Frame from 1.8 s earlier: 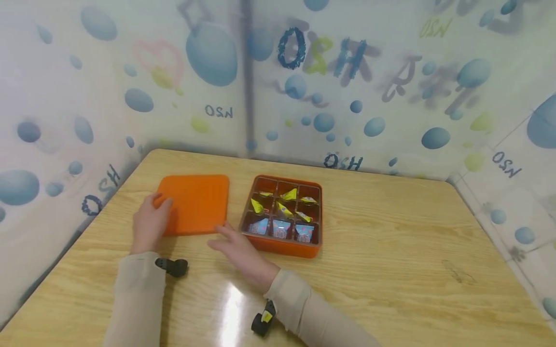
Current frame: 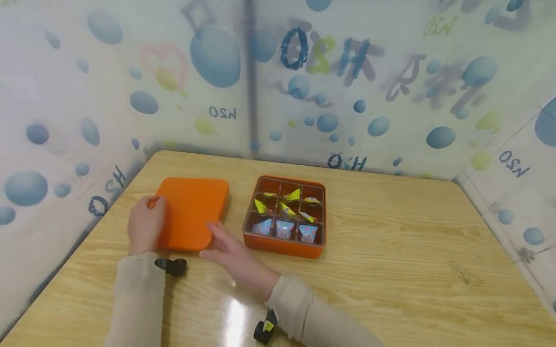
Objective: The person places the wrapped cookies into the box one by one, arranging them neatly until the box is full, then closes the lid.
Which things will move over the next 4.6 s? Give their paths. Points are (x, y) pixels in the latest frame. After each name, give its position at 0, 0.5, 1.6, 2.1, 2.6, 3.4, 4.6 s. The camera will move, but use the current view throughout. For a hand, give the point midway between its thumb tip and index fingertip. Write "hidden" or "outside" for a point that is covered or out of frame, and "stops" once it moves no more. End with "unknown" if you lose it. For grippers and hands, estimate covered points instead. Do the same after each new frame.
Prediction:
orange square box lid: (190, 213) (196, 204) (222, 183) (246, 183) (270, 191) (285, 205) (288, 209)
left hand: (155, 197) (165, 192) (187, 177) (205, 177) (229, 185) (244, 193) (249, 198)
right hand: (200, 235) (199, 234) (241, 187) (276, 171) (303, 176) (318, 190) (319, 194)

